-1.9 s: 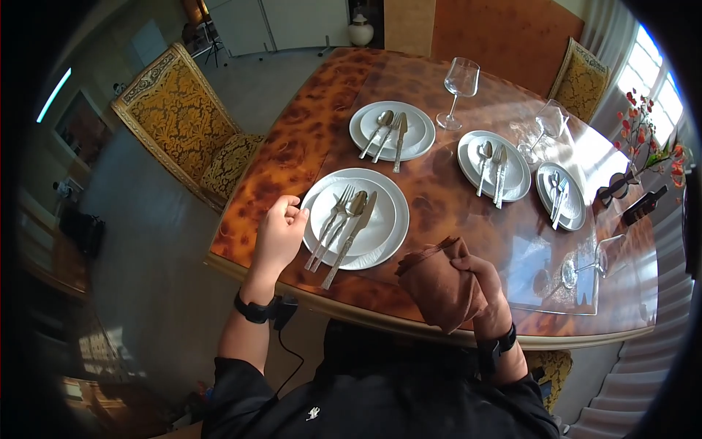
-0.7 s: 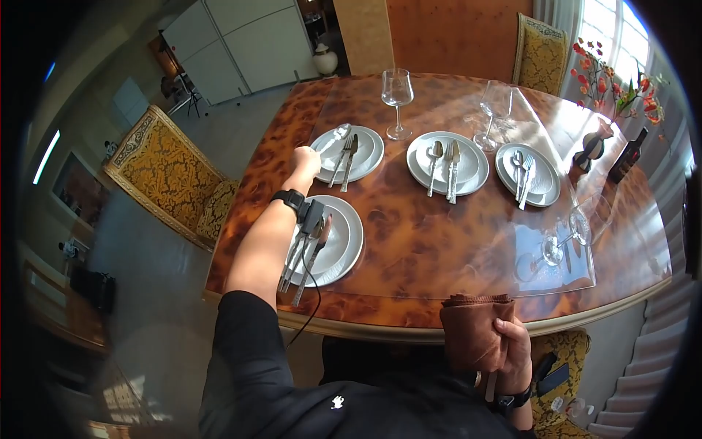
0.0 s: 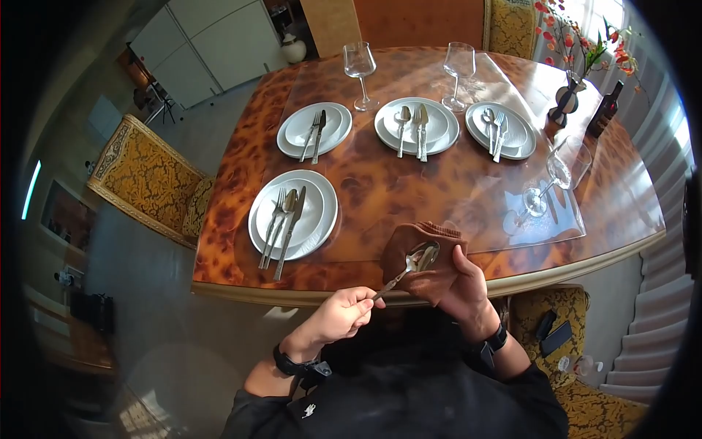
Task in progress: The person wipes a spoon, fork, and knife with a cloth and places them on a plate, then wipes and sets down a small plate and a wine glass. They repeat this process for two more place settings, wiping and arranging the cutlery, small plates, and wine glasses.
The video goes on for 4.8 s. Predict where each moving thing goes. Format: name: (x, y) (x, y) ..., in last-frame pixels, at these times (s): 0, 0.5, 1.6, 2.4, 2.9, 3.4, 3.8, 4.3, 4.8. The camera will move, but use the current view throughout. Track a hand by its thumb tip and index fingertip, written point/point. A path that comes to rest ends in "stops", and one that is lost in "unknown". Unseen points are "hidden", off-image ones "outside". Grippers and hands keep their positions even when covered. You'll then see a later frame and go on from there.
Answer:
brown cloth napkin: (423, 261) (407, 286) (449, 254) (459, 252) (488, 257) (480, 257) (417, 246) (438, 234) (404, 275)
silver spoon: (404, 273) (396, 267) (251, 224) hidden hidden hidden (257, 233) stops
silver fork: (310, 136) (310, 136) (310, 136) (310, 136) (312, 130) (292, 116) (387, 192) (356, 261) (355, 273)
left hand: (371, 300)/(382, 306) (348, 297)/(365, 274) (240, 244)/(246, 237) (270, 153)/(265, 154) (305, 149)/(301, 150) (297, 138)/(293, 138) (367, 231)/(365, 242) (335, 300)/(344, 296) (319, 301)/(332, 281)
right hand: (462, 245)/(425, 239) (441, 277)/(416, 260) (473, 259)/(455, 240) (485, 256)/(464, 236) (512, 263)/(494, 244) (504, 263)/(483, 243) (443, 257)/(419, 235) (463, 250)/(442, 226) (437, 278)/(408, 255)

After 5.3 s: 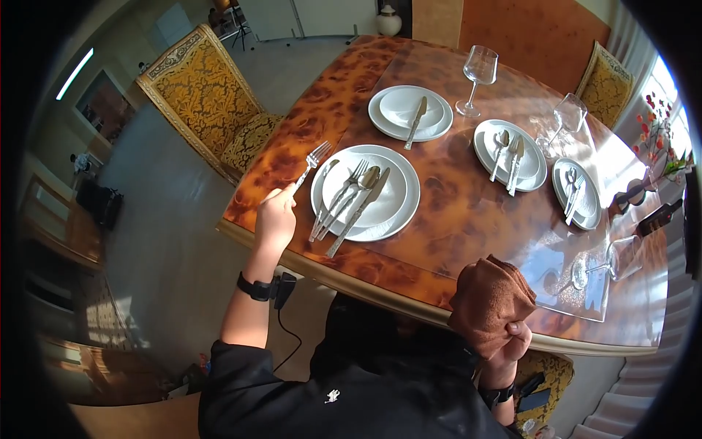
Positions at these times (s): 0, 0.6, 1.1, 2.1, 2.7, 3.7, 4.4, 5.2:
brown cloth napkin: (491, 303) (490, 298) (487, 298) (534, 339) (511, 308) (475, 301) (498, 303) (500, 289)
silver fork: (306, 171) (314, 179) (318, 182) hidden (314, 192) stops
silver table knife: (416, 123) (416, 123) (416, 123) (422, 113) (515, 266) (445, 296) (343, 136) (331, 152)
left hand: (287, 199)/(292, 186) (295, 196)/(302, 187) (304, 199)/(307, 195) (414, 137)/(411, 131) (481, 297)/(479, 295) (383, 307)/(412, 293) (304, 135)/(310, 137) (317, 149)/(330, 148)
right hand: (512, 327)/(503, 292) (511, 323)/(502, 287) (507, 321)/(499, 288) (545, 362)/(544, 325) (522, 333)/(516, 297) (500, 327)/(484, 289) (511, 330)/(508, 293) (514, 317)/(510, 283)

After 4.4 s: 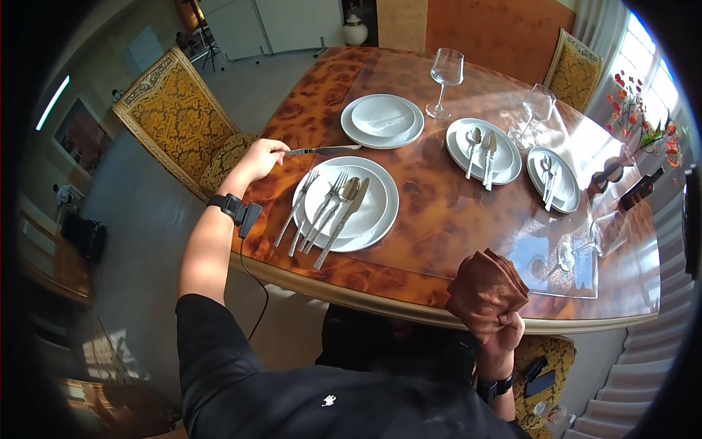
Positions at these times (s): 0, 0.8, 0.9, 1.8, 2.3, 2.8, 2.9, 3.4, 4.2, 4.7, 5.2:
brown cloth napkin: (487, 294) (487, 281) (487, 279) (518, 296) (531, 284) (544, 277) (555, 268) (472, 278) (492, 254) (531, 295) (475, 198)
silver table knife: (318, 150) (308, 167) (308, 167) hidden hidden (301, 166) stops
small white plate: (383, 116) (383, 116) (383, 116) (385, 116) (415, 92) (489, 227) (490, 252) (471, 261) (449, 263) (404, 252) (353, 239)
left hand: (281, 153)/(287, 154) (294, 166)/(307, 164) (296, 166)/(307, 164) (365, 125)/(354, 123) (384, 96)/(382, 95) (463, 212)/(470, 218) (464, 231)/(475, 238) (438, 240)/(472, 244) (405, 246)/(437, 236) unknown
right hand: (504, 319)/(496, 284) (505, 306)/(497, 274) (505, 304)/(497, 273) (533, 320)/(527, 289) (546, 307)/(536, 279) (562, 287)/(549, 267) (567, 285)/(562, 265) (461, 334)/(459, 299) (493, 285)/(497, 256) (556, 300)/(544, 286) (503, 182)/(481, 177)

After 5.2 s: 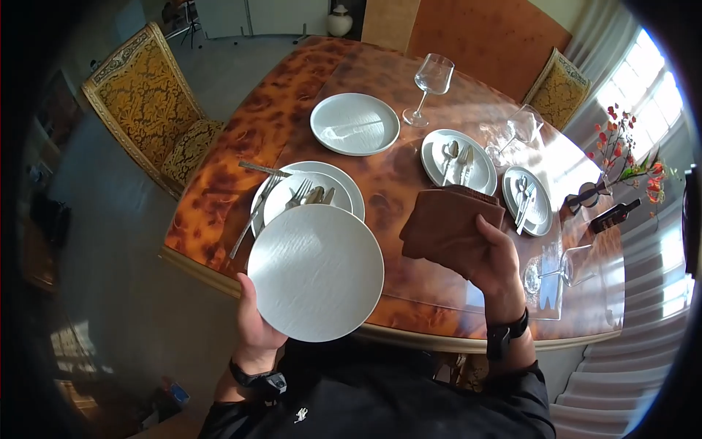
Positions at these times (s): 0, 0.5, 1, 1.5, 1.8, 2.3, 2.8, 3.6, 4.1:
brown cloth napkin: (450, 228) (349, 131) (328, 100) (368, 125) (344, 133) (353, 95) (497, 295) (505, 349) (518, 351)
small white plate: (315, 272) (201, 265) (193, 266) (189, 274) (184, 281) (197, 255) (347, 92) (362, 121) (364, 119)
left hand: (238, 270)/(286, 245) (154, 289)/(180, 261) (151, 287)/(172, 266) (148, 299)/(169, 279) (146, 304)/(168, 280) (155, 282)/(172, 256) (314, 102)/(327, 96) (340, 112)/(339, 118) (342, 119)/(335, 118)
right hand: (484, 216)/(458, 205) (371, 151)/(349, 143) (344, 115)/(323, 107) (362, 120)/(371, 126) (347, 127)/(349, 132) (373, 96)/(357, 82) (522, 319)/(508, 269) (522, 367)/(519, 330) (531, 367)/(529, 330)

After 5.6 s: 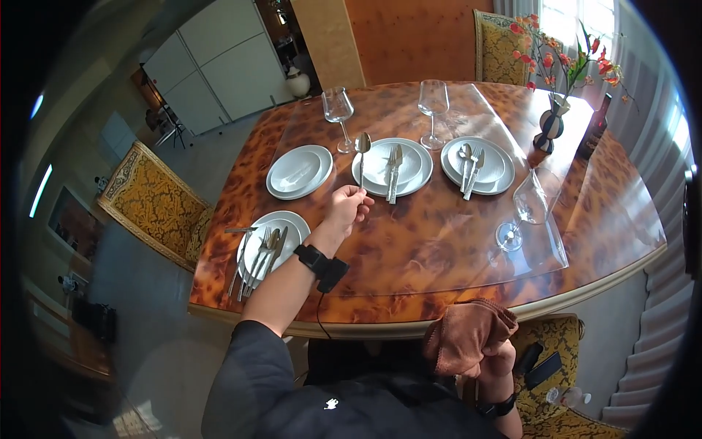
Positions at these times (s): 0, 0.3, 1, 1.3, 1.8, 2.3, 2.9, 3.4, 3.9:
brown cloth napkin: (469, 337) (420, 300) (400, 305) (378, 315) (438, 260) (440, 282) (434, 279) (441, 287) (459, 297)
silver spoon: (362, 162) (378, 232) (352, 304) (371, 305) (299, 239) (281, 175) (285, 176) (284, 180) (286, 173)
left hand: (364, 191)/(364, 195) (362, 289)/(364, 285) (318, 344)/(328, 330) (322, 334)/(335, 315) (274, 282)/(279, 270) (274, 187)/(280, 186) (280, 189)/(282, 193) (277, 190)/(277, 194) (287, 175)/(281, 175)
right hand: (488, 352)/(475, 313) (442, 319)/(419, 291) (427, 305)/(405, 284) (410, 311)/(382, 295) (476, 271)/(451, 247) (468, 290)/(451, 270) (461, 291)/(443, 268) (467, 299)/(448, 275) (483, 312)/(464, 285)

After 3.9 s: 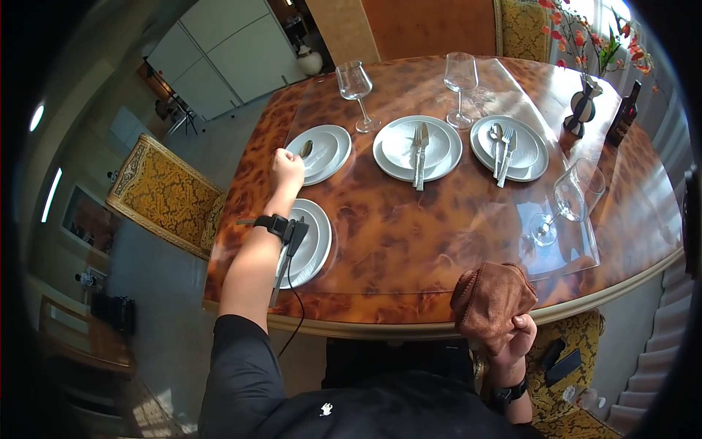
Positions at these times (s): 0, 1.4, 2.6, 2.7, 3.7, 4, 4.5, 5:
brown cloth napkin: (494, 302) (454, 316) (426, 339) (433, 329) (465, 289) (464, 296) (485, 297) (495, 300)
silver fork: (417, 156) (428, 281) (376, 337) (366, 325) (309, 162) stops
left hand: (300, 160)/(294, 160) (399, 320)/(401, 326) (328, 352)/(339, 346) (322, 344)/(330, 336) (301, 177)/(304, 175) (299, 181)/(301, 177) (343, 165)/(337, 168) (432, 173)/(418, 175)
right hand: (518, 320)/(500, 289) (479, 330)/(454, 304) (460, 349)/(439, 322) (470, 343)/(449, 316) (493, 300)/(477, 274) (495, 306)/(478, 280) (515, 308)/(498, 284) (525, 305)/(505, 282)

